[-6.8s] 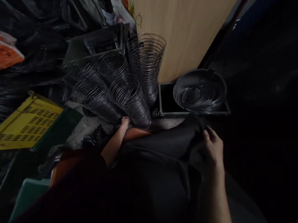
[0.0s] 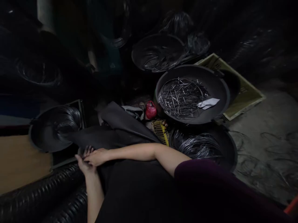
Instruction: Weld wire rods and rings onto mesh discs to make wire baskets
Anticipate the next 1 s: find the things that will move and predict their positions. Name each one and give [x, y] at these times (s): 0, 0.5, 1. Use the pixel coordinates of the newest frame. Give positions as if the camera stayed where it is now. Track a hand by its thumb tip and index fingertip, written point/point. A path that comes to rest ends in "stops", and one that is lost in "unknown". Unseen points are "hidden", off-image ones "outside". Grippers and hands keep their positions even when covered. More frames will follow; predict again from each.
left hand: [77, 154]/[81, 148] [97, 151]/[96, 148] [100, 161]/[96, 157]
right hand: [88, 166]/[84, 164] [84, 156]/[81, 156] [90, 161]/[94, 157]

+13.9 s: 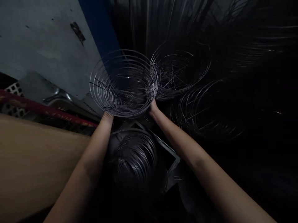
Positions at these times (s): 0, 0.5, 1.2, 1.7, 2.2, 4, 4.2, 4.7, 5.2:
stack of wire baskets: hidden hidden [148, 95] [160, 92] [159, 105] [159, 105] [159, 105] [159, 105] hidden

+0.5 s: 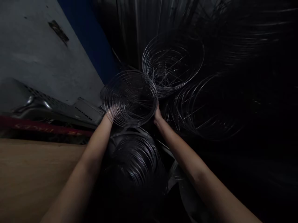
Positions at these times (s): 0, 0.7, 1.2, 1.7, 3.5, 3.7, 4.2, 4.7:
stack of wire baskets: hidden [141, 96] [153, 91] [153, 105] [153, 105] [153, 105] [153, 105] hidden

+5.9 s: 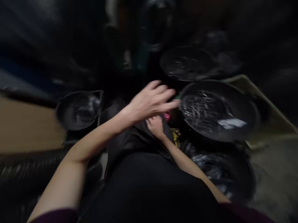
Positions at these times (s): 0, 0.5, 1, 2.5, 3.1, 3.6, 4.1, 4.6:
round wire mesh disc: hidden hidden hidden [134, 108] [136, 112] [132, 113] [131, 111] [126, 109]
large wire ring: hidden hidden hidden hidden hidden hidden [148, 22] [134, 103]

